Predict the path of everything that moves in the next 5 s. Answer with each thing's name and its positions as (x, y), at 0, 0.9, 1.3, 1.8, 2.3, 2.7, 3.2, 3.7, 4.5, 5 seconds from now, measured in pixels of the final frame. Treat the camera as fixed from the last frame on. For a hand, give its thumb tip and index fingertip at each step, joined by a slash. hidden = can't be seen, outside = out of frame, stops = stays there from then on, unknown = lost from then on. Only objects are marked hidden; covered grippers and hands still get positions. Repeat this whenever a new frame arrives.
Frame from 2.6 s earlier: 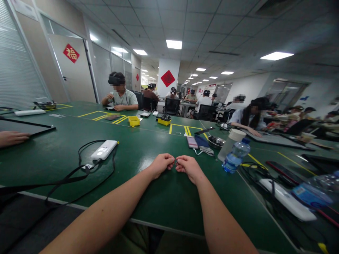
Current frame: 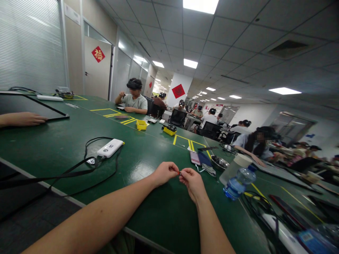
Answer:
left hand: (178, 175)/(179, 173) (177, 176)/(179, 176) (178, 182)/(183, 175) (177, 173)/(179, 165) (179, 180)/(181, 178) (176, 179)/(175, 177) (139, 152)/(134, 151) (158, 165)/(160, 168) (179, 183)/(180, 183) (172, 177)/(176, 177)
right hand: (182, 172)/(183, 172) (182, 173)/(182, 174) (181, 174)/(181, 173) (192, 166)/(185, 170) (191, 167)/(184, 170) (191, 167)/(185, 171) (189, 168)/(183, 172) (181, 172)/(178, 175) (182, 183)/(180, 180) (179, 178)/(179, 175)

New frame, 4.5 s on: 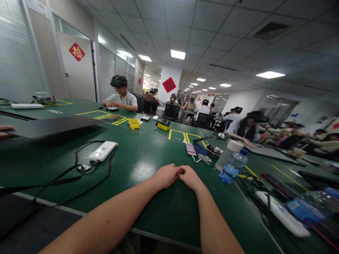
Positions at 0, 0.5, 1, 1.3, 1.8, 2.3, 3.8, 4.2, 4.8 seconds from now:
small silver metal piece: hidden (176, 168) (186, 165) (184, 166) (181, 166) (178, 167) hidden hidden (178, 166)
left hand: (177, 177)/(178, 176) (170, 172)/(173, 171) (160, 159)/(167, 154) (169, 167)/(173, 169) (175, 170)/(178, 170) (174, 168)/(178, 167) (174, 170)/(178, 169) (174, 170)/(177, 169) (175, 168)/(177, 166)
right hand: (180, 176)/(177, 174) (176, 172)/(176, 168) (185, 167)/(184, 164) (182, 170)/(180, 166) (179, 170)/(177, 167) (179, 168)/(178, 164) (178, 170)/(175, 166) (178, 170)/(175, 167) (179, 167)/(179, 163)

